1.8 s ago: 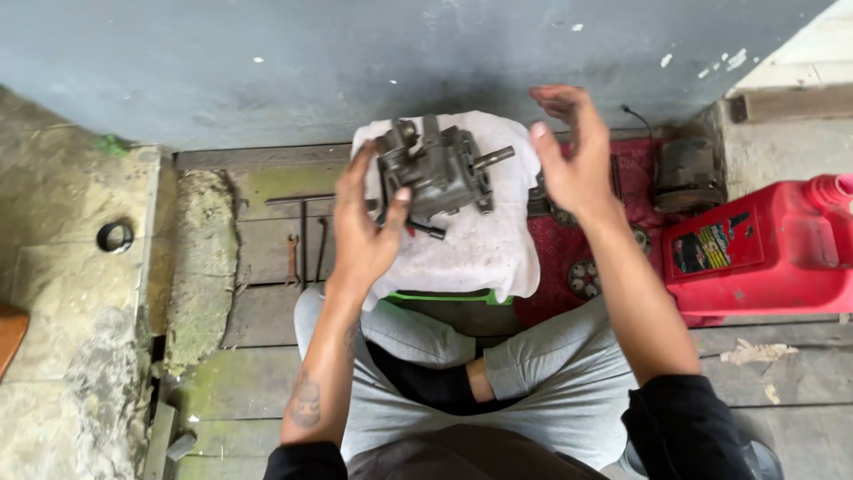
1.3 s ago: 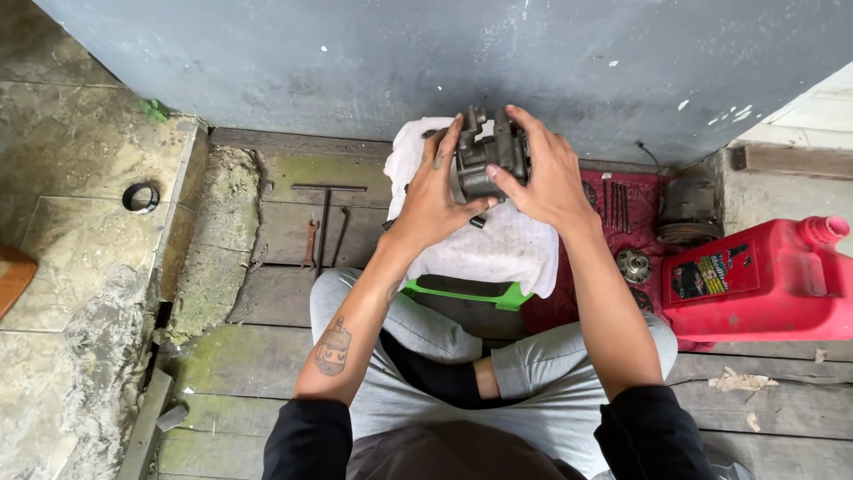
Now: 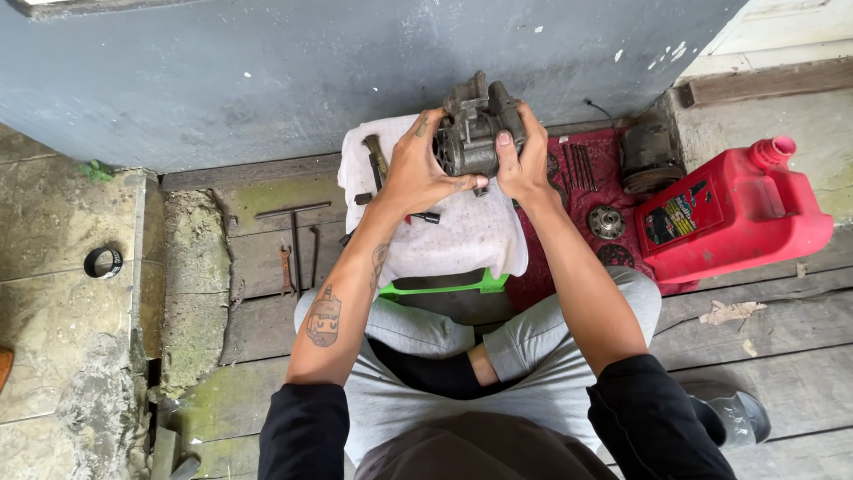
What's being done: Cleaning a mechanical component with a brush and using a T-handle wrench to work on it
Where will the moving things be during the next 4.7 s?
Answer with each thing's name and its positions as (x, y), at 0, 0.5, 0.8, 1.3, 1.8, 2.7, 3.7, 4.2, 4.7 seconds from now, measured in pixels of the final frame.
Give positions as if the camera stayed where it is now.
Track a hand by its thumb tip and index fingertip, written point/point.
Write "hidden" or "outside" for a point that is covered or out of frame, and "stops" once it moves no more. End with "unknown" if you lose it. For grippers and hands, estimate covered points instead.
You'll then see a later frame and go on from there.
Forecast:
gray metal compressor housing: (478, 131) (477, 130) (466, 133) (484, 127) (466, 128) (467, 129) (452, 127) (455, 125) (449, 118)
long T-handle wrench: (296, 245) (296, 245) (296, 245) (296, 245) (289, 242) (262, 217) (382, 177) (345, 171) (350, 188)
left hand: (482, 184)/(456, 120) (443, 164)/(392, 97) (286, 184)/(266, 167) (293, 195)/(270, 180) (289, 250)/(277, 251) (266, 230)/(268, 243) (365, 204)/(356, 211) (336, 200)/(342, 208) (338, 214)/(340, 227)
right hand: (504, 133)/(497, 114) (499, 126)/(494, 109) (486, 125)/(484, 107) (515, 120)/(499, 117) (488, 121)/(482, 111) (486, 121)/(482, 107) (471, 132)/(472, 104) (469, 126)/(475, 104) (457, 170)/(475, 99)

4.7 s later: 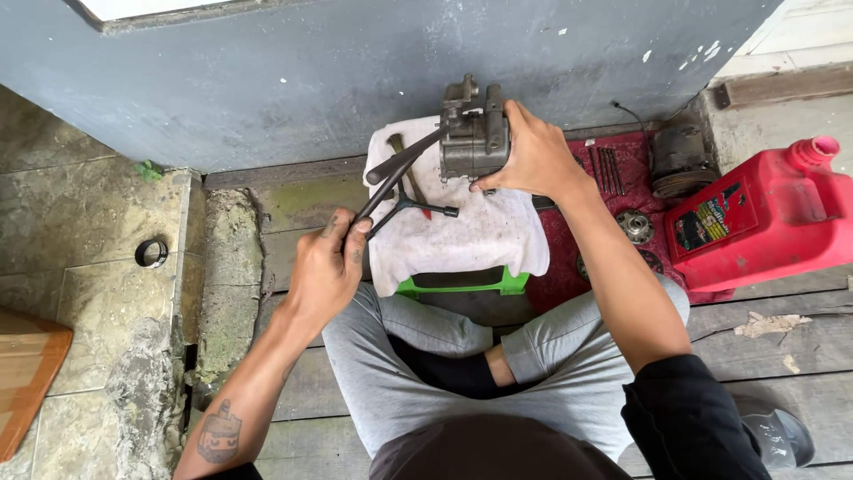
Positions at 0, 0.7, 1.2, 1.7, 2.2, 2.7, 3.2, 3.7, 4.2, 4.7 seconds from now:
gray metal compressor housing: (475, 135) (473, 145) (483, 145) (480, 148) (489, 152) (509, 147) (513, 144) (513, 141) (510, 151) (518, 132)
long T-handle wrench: (376, 200) (397, 204) (418, 206) (399, 206) (391, 209) (437, 221) (426, 201) (403, 194) (399, 204) (409, 252)
left hand: (364, 225)/(366, 238) (383, 232)/(375, 237) (399, 236)/(391, 239) (391, 229)/(390, 242) (387, 234)/(400, 250) (413, 240)/(416, 243) (397, 226)/(390, 222) (387, 208)/(390, 213) (380, 222)/(386, 225) (384, 264)/(386, 264)
right hand: (481, 185)/(500, 116) (481, 184)/(504, 124) (487, 183)/(517, 121) (487, 186)/(514, 123) (504, 164)/(523, 141) (536, 156)/(515, 158) (535, 155)/(518, 161) (526, 153)/(537, 147) (512, 164)/(534, 156) (543, 131)/(524, 145)

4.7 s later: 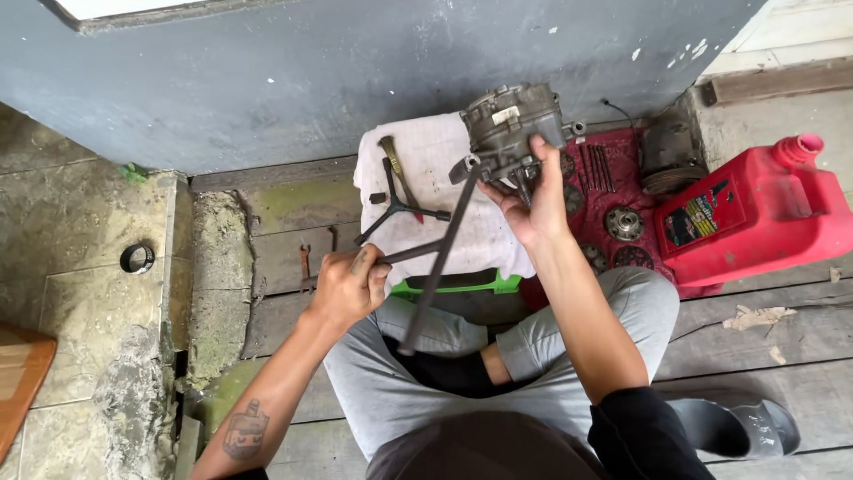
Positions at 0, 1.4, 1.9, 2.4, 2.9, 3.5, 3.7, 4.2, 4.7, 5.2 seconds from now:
gray metal compressor housing: (514, 132) (490, 136) (492, 135) (511, 132) (514, 135) (509, 156) (510, 151) (515, 131) (502, 134) (499, 132)
long T-handle wrench: (405, 255) (418, 192) (361, 215) (367, 236) (372, 228) (316, 306) (325, 222) (333, 212) (410, 192) (399, 266)
left hand: (381, 268)/(382, 268) (393, 215)/(384, 206) (353, 227)/(354, 230) (345, 262)/(351, 261) (347, 241)/(358, 247) (345, 250)/(337, 255) (335, 214)/(336, 216) (330, 214)/(334, 217) (381, 212)/(378, 212) (374, 226)/(377, 231)
right hand: (540, 131)/(520, 144) (474, 183)/(528, 131) (479, 185)/(533, 129) (524, 144)/(543, 128) (555, 145)/(520, 148) (567, 158)/(501, 169) (574, 152)/(502, 164) (553, 162)/(521, 156) (481, 180)/(526, 134) (483, 184)/(528, 128)

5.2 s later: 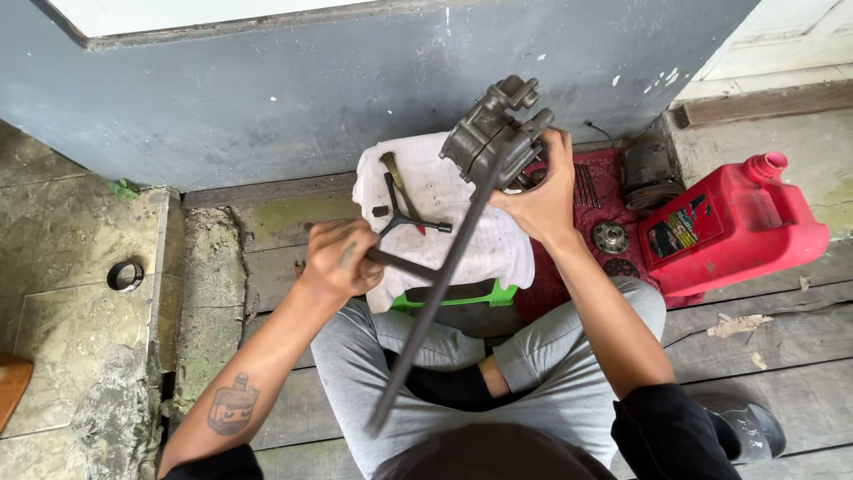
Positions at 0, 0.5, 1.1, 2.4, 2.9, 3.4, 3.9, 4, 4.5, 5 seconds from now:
gray metal compressor housing: (496, 136) (493, 131) (499, 153) (475, 198) (475, 201) (491, 182) (484, 174) (481, 169) (480, 170) (494, 169)
long T-handle wrench: (401, 265) (399, 184) (357, 231) (394, 128) (392, 132) (336, 199) (378, 268) (384, 261) (394, 242) (363, 208)
left hand: (377, 227)/(378, 232) (384, 219)/(377, 211) (341, 226)/(348, 231) (446, 207)/(411, 185) (408, 196)/(409, 186) (342, 231)/(361, 222) (363, 271)/(377, 264) (364, 270)/(375, 266) (373, 255)/(385, 254) (348, 231)/(376, 250)
right hand: (481, 185)/(523, 132) (477, 192)/(524, 138) (485, 192)/(541, 142) (461, 254)/(533, 181) (460, 257)/(531, 184) (476, 239)/(537, 168) (470, 222)/(522, 162) (472, 220)/(524, 162) (469, 220)/(519, 162) (488, 210)/(527, 159)

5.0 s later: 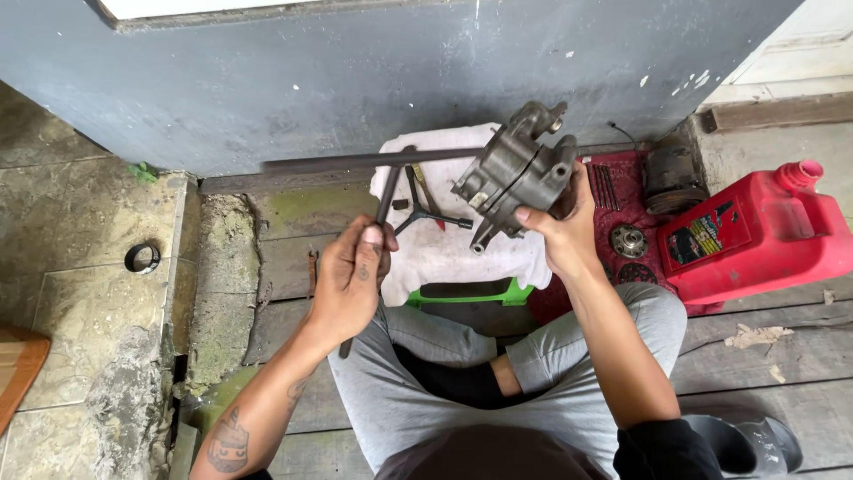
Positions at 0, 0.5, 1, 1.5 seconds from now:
long T-handle wrench: (385, 205) (258, 167) (416, 227) (423, 225)
left hand: (369, 229)/(396, 248) (276, 173)/(315, 202) (410, 232)/(405, 234) (418, 239)/(401, 247)

